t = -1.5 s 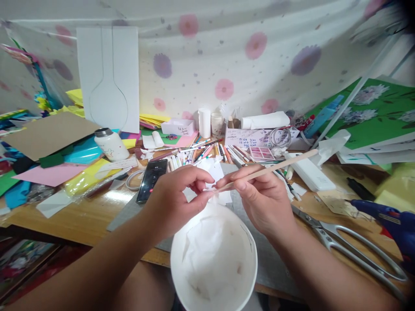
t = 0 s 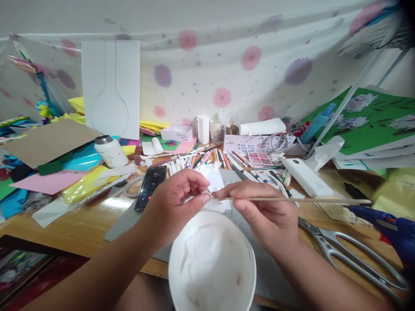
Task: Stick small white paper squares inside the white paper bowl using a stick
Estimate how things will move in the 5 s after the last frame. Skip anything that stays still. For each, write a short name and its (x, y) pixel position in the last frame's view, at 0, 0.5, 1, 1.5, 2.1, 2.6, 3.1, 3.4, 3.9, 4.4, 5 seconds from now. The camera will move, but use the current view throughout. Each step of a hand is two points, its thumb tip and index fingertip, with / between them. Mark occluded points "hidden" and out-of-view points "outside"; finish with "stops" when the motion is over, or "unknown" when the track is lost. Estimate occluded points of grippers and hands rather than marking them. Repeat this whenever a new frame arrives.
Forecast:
long thin wooden stick: (287, 200) (297, 204) (294, 209) (294, 212) (295, 212) (298, 220) (300, 178) (293, 183) (291, 204) (300, 227) (294, 206)
small white paper square: (212, 201) (214, 201) (214, 203) (213, 202) (212, 203) (214, 206) (223, 187) (216, 199) (211, 206) stops
left hand: (208, 196)/(206, 191) (212, 200)/(210, 198) (213, 204)/(212, 201) (213, 205)/(210, 202) (212, 204)/(208, 199) (207, 199)/(204, 215) (193, 206)/(189, 220) (204, 211)/(203, 204) (203, 195)/(200, 202) (203, 198)/(203, 210) (207, 199)/(207, 212)
right hand: (232, 202)/(231, 201) (248, 207)/(251, 200) (243, 210)/(241, 203) (237, 208)/(235, 205) (233, 208)/(231, 205) (235, 211)/(231, 208) (259, 180)/(261, 177) (253, 192)/(254, 186) (243, 210)/(242, 202) (236, 218)/(227, 216) (241, 208)/(239, 206)

